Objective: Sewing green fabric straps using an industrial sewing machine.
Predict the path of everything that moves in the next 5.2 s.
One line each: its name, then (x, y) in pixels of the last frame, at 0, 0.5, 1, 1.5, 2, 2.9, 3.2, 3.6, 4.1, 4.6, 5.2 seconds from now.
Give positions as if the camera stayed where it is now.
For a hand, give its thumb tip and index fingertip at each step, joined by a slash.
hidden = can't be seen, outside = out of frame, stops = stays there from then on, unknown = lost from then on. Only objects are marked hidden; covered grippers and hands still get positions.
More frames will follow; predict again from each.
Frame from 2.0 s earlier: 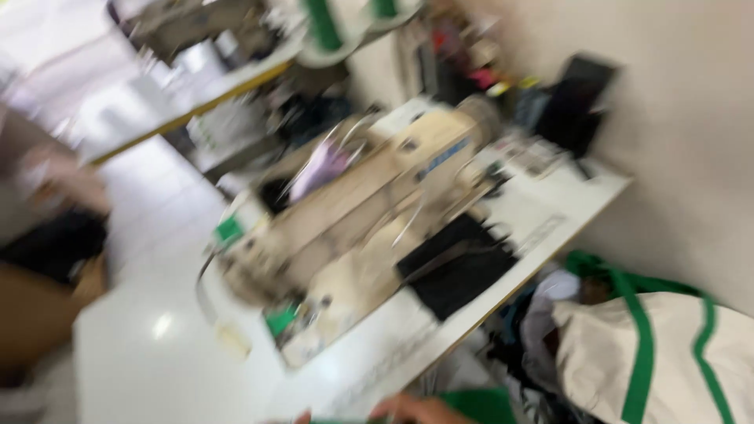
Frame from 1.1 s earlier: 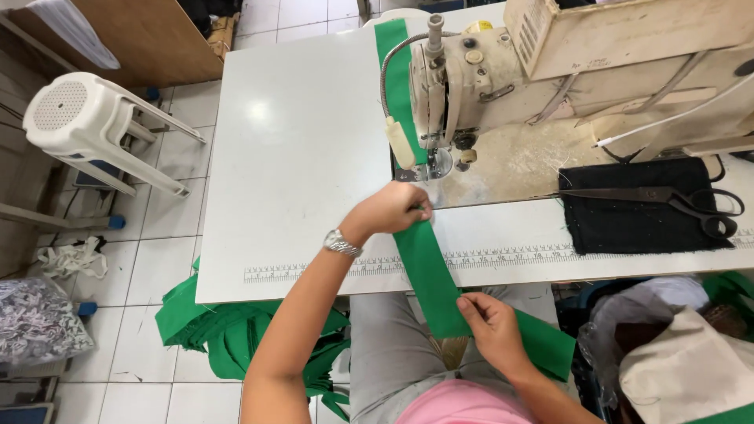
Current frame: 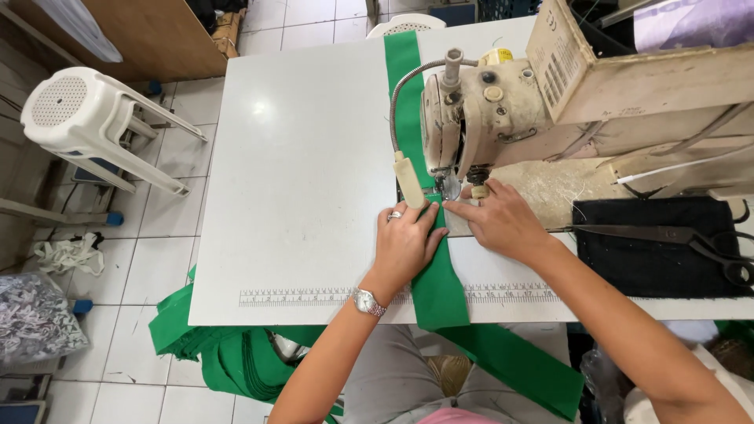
green fabric strap: (442, 304) (441, 296) (447, 316) (424, 279) (424, 280) (439, 263) (436, 254) (447, 266) (440, 249) (413, 224) (410, 232)
left hand: (445, 230)/(438, 205) (440, 212)/(430, 182) (450, 243)/(439, 222) (432, 326)/(438, 311) (438, 327)/(445, 310) (430, 213)/(441, 199) (422, 208)/(437, 193) (479, 334)/(479, 321) (458, 273)/(463, 270) (426, 275)/(431, 279) (434, 288)/(438, 265)
right hand: (476, 214)/(452, 206) (467, 213)/(449, 208) (476, 215)/(459, 207) (464, 234)/(443, 224) (446, 296)/(437, 289) (435, 217)/(445, 221) (442, 209)/(442, 208) (463, 226)/(455, 218) unknown

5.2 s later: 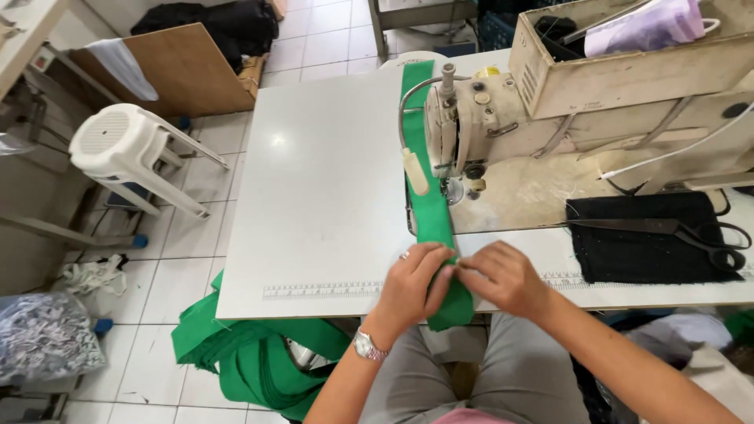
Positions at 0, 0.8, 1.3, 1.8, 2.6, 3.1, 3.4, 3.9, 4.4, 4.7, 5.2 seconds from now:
green fabric strap: (432, 224) (434, 220) (436, 219) (424, 213) (422, 211) (424, 198) (429, 198) (431, 190) (423, 210) (421, 204) (420, 193)
left hand: (455, 272)/(458, 253) (432, 212)/(440, 201) (434, 206)/(430, 197) (425, 288)/(433, 279) (426, 272)/(436, 255) (438, 237)/(447, 226) (437, 215)/(444, 202) (441, 220)/(438, 214) (412, 278)/(425, 270) (410, 273)/(422, 264) (442, 247)/(446, 235)
right hand: (454, 272)/(456, 274) (444, 223)/(442, 222) (448, 204)/(445, 199) (450, 212)/(437, 199) (439, 257)/(436, 256) (444, 253)/(444, 256) (444, 227)/(447, 227) (448, 208)/(444, 202) (446, 221)/(429, 215) (420, 245)/(421, 243) (442, 267)/(442, 271)

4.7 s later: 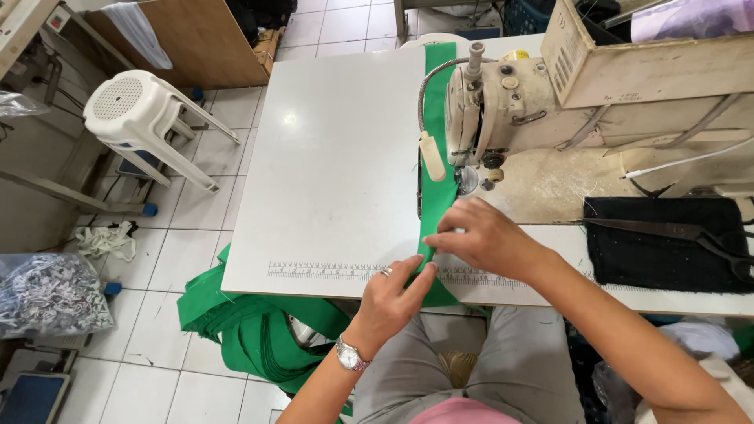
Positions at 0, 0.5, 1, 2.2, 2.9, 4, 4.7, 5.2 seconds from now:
left hand: (424, 274)/(436, 265) (456, 247)/(461, 235) (451, 224)/(453, 204) (410, 258)/(416, 259) (413, 254)/(420, 251) (439, 211)/(446, 196) (449, 294)/(458, 285) (410, 259)/(421, 259)
right hand: (434, 244)/(435, 243) (455, 268)/(455, 272) (457, 231)/(459, 232) (447, 212)/(435, 207) (430, 230)/(426, 227) (456, 217)/(452, 217) (459, 203)/(455, 193) (427, 237)/(424, 235)

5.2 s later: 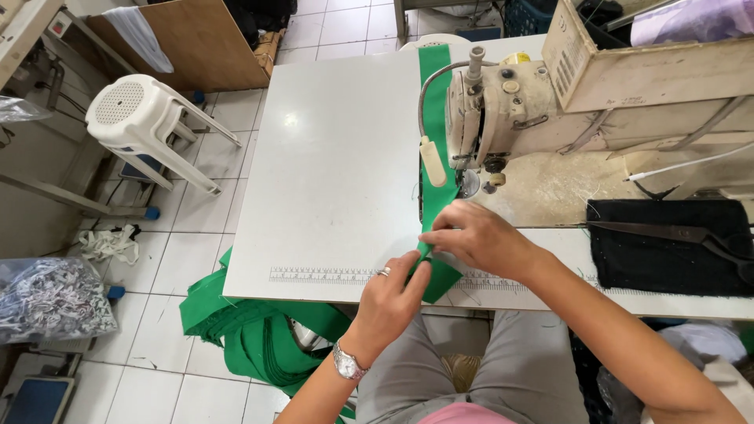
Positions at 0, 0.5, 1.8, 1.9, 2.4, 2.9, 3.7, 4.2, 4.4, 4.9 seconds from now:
green fabric strap: (438, 198) (435, 185) (437, 197) (436, 204) (434, 197) (458, 185) (444, 180) (439, 148) (439, 135) (428, 122)
left hand: (417, 265)/(429, 265) (465, 269)/(470, 247) (427, 227)/(423, 207) (448, 235)/(427, 202) (421, 253)/(439, 240) (465, 260)/(468, 241) (458, 295)/(464, 274) (461, 261)/(465, 236) (459, 241)/(459, 219) (450, 203)/(453, 179)
right hand: (434, 242)/(431, 239) (463, 284)/(462, 282) (466, 217)/(463, 213) (468, 220)/(464, 216) (472, 255)/(455, 257) (464, 289)/(455, 272) (470, 293)/(467, 289) (468, 246)/(471, 242) (466, 232)/(469, 226) (473, 223)/(472, 200)

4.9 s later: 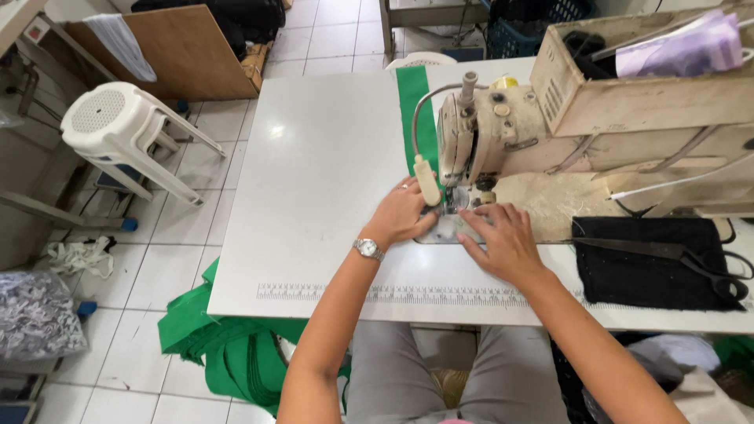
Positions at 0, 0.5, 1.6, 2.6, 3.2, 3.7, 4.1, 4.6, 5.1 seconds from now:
green fabric strap: hidden hidden (376, 352) (440, 349) (455, 332) (451, 343) (501, 398) (481, 355) (495, 335)
left hand: (438, 216)/(440, 191) (263, 354)/(265, 350) (386, 380)/(381, 375) (415, 353)/(429, 302) unknown
right hand: (460, 236)/(460, 213) (500, 259)/(500, 243) (406, 370)/(392, 356) (477, 362)/(460, 335) (494, 368)/(483, 337) (495, 380)/(478, 348) (530, 390)/(519, 357) (509, 364)/(500, 325) (510, 350)/(512, 322)

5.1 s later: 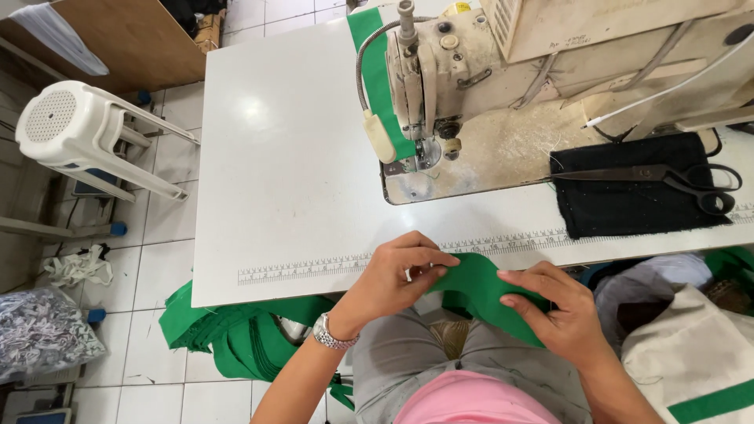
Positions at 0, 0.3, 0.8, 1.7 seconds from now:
green fabric strap: (485, 292) (478, 292) (437, 284) (434, 270)
left hand: (440, 273)/(454, 263) (438, 275)/(449, 250) (415, 254)/(413, 248) (439, 235)/(433, 216)
right hand: (503, 303)/(501, 276) (502, 299)/(502, 267) (462, 301)/(458, 292) (469, 239)/(455, 231)

